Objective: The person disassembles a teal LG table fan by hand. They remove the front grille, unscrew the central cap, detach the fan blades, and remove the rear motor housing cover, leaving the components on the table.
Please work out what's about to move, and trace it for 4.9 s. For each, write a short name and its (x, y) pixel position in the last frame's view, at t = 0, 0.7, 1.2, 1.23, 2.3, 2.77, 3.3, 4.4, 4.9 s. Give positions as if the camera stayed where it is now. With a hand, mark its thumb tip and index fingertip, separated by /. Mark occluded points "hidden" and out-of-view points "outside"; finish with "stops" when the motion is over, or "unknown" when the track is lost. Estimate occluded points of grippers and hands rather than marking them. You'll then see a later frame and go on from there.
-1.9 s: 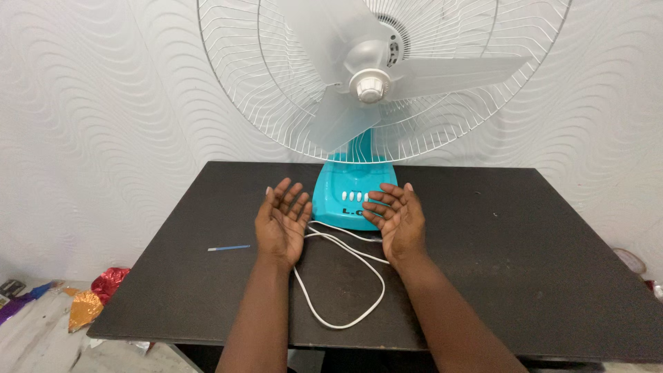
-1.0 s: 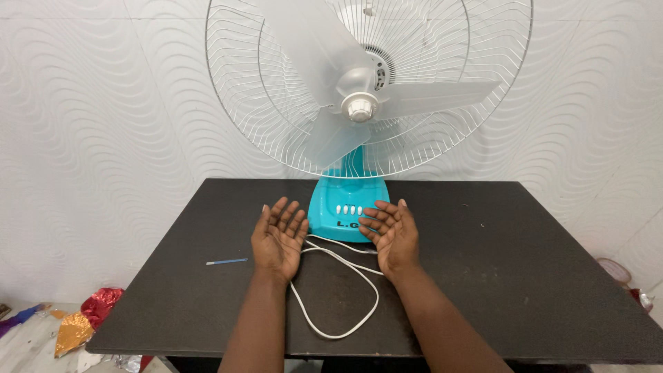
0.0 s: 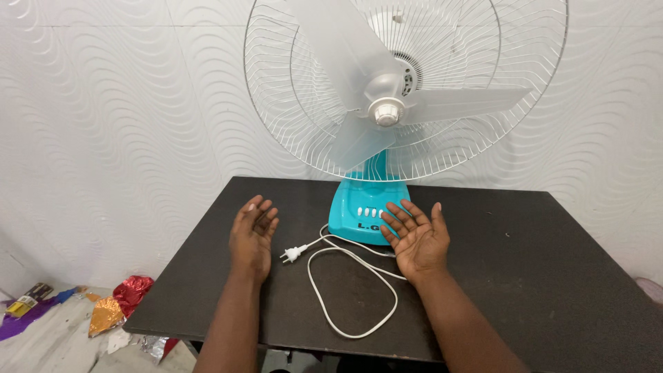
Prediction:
teal table fan with white wire grille: (382, 137) (382, 137) (382, 137) (382, 137) (382, 137) (379, 144) (387, 140) (392, 139) (397, 132)
translucent three-blade fan rotor: (386, 107) (386, 107) (386, 107) (386, 107) (386, 107) (382, 116) (389, 119) (397, 111) (405, 99)
white round blade cap: (386, 114) (386, 114) (386, 114) (386, 114) (386, 114) (382, 123) (389, 126) (398, 117) (405, 103)
left hand: (252, 206)/(259, 198) (277, 223)/(277, 218) (305, 225)/(296, 222) (309, 225)/(299, 222) (312, 212)/(310, 210) (287, 150)/(277, 149) (271, 107)/(267, 106) (262, 100)/(289, 115) (266, 84)/(293, 100)
right hand: (440, 203)/(402, 201) (435, 203)/(399, 201) (433, 203)/(399, 203) (433, 204)/(399, 203) (416, 210)/(408, 208) (427, 208)/(425, 199) (503, 135)/(543, 128) (567, 109)/(531, 120) (572, 97)/(530, 121)

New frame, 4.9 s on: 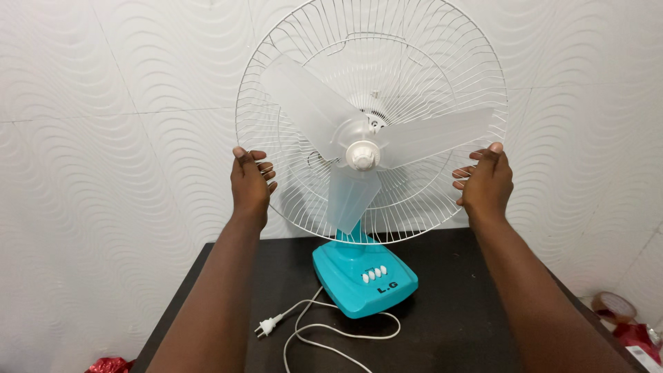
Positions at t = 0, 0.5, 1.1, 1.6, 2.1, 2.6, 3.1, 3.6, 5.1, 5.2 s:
teal table fan with white wire grille: (359, 180) (363, 179) (363, 181) (366, 179) (360, 179) (363, 177) (340, 196) (328, 228) (321, 248) (321, 249)
translucent three-blade fan rotor: (363, 151) (367, 148) (368, 151) (370, 150) (363, 149) (376, 144) (360, 170) (353, 212) (345, 232) (346, 232)
white round blade cap: (363, 156) (368, 154) (368, 157) (371, 155) (363, 154) (378, 146) (362, 170) (355, 211) (350, 233) (350, 233)
left hand: (238, 146)/(264, 157) (248, 176)/(275, 176) (266, 201)/(293, 204) (342, 241)/(319, 252) (338, 260)/(330, 260) (292, 252)/(283, 257) (242, 246)/(232, 249) (224, 254)/(212, 255) (313, 249)/(303, 231) (316, 251)/(307, 234)
right hand: (498, 138)/(472, 159) (496, 131)/(469, 162) (477, 156)/(478, 158) (480, 158)/(479, 159) (477, 154)/(472, 155) (479, 195)/(469, 184) (427, 253)/(428, 247) (396, 314)/(397, 309) (370, 352)/(363, 357) (369, 355)/(362, 368)

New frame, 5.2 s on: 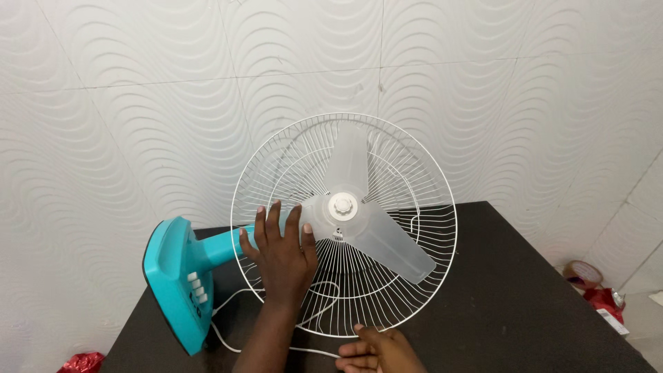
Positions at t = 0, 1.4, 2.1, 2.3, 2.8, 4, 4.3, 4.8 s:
left hand: (307, 227)/(296, 209) (308, 233)/(299, 215) (308, 233)/(301, 216) (308, 234)/(301, 215) (335, 231)/(320, 217) (346, 240)/(321, 217) stops
right hand: (363, 326)/(356, 338) (339, 225)/(355, 197) (339, 227)/(354, 198) (342, 227)/(355, 198) (345, 226)/(356, 202) (349, 218)/(335, 199) (352, 218)/(335, 204) (355, 215)/(336, 204)

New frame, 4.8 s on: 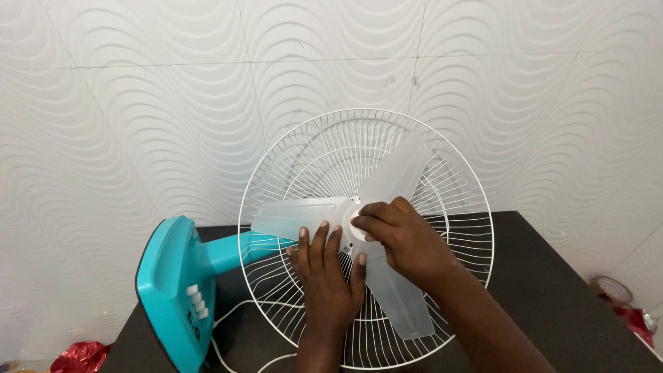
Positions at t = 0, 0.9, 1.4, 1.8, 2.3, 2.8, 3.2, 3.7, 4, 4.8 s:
left hand: (362, 259)/(336, 232) (360, 259)/(334, 231) (359, 256)/(336, 234) (375, 202)/(353, 227) (375, 210)/(353, 235) (382, 208)/(355, 229) (376, 207)/(355, 232) (375, 197)/(352, 222) (370, 204)/(356, 225) (380, 214)/(354, 228)
right hand: (377, 233)/(357, 220) (366, 252)/(382, 216) (375, 248)/(384, 218) (382, 261)/(388, 222) (376, 259)/(388, 211) (378, 258)/(384, 207) (376, 259)/(383, 205) (370, 251)/(365, 240) (359, 264)/(365, 250) (377, 267)/(379, 241)

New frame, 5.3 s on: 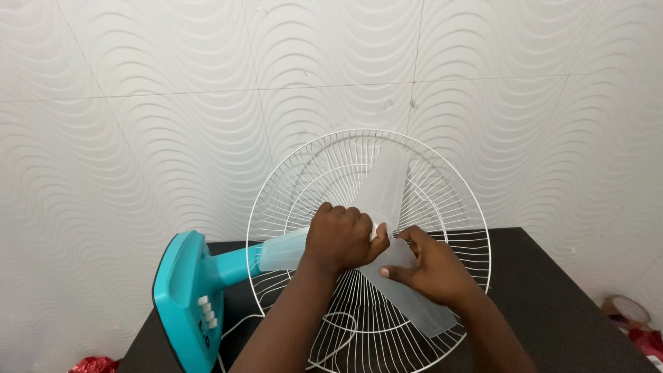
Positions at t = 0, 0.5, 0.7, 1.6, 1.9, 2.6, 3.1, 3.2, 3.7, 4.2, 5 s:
left hand: (380, 225)/(355, 238) (374, 217)/(354, 240) (374, 216)/(358, 238) (378, 223)/(356, 238) (381, 224)/(354, 237) (326, 216)/(325, 239) (324, 219)/(326, 244) (324, 219)/(327, 243) (334, 235)/(324, 238) (313, 266)/(299, 258) (314, 284)/(297, 268)
right hand: (380, 268)/(395, 240) (365, 270)/(365, 260) (367, 272)/(372, 257) (382, 264)/(383, 246) (389, 259)/(396, 245) (354, 234)/(381, 231) (355, 226)/(379, 247) (353, 227)/(380, 243) (354, 243)/(379, 243) (357, 237)/(381, 245) (355, 235)/(381, 233)

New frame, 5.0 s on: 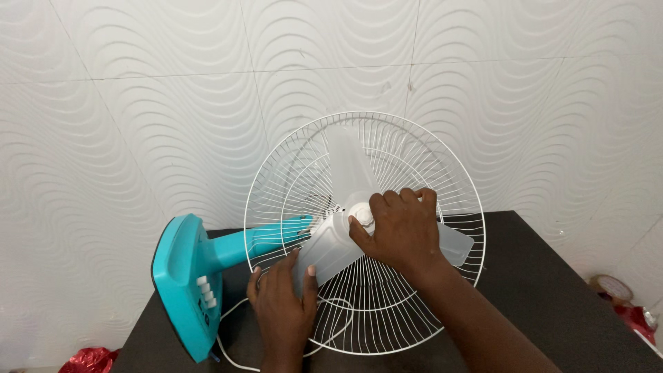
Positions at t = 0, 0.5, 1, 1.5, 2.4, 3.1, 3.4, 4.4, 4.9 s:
translucent three-blade fan rotor: (360, 218) (361, 215) (360, 212) (360, 208) stops
white round blade cap: (363, 216) (362, 212) (362, 208) (363, 204) stops
left hand: (311, 269)/(294, 254) (308, 267)/(293, 252) (310, 263)/(292, 245) (329, 271)/(293, 244) stops
right hand: (351, 220)/(378, 217) (355, 208)/(377, 217) (356, 202)/(377, 217) (350, 207)/(382, 212) (349, 208)/(383, 219) (351, 197)/(377, 212) (347, 206)/(377, 218) (344, 210)/(373, 201) (352, 213)/(374, 199)

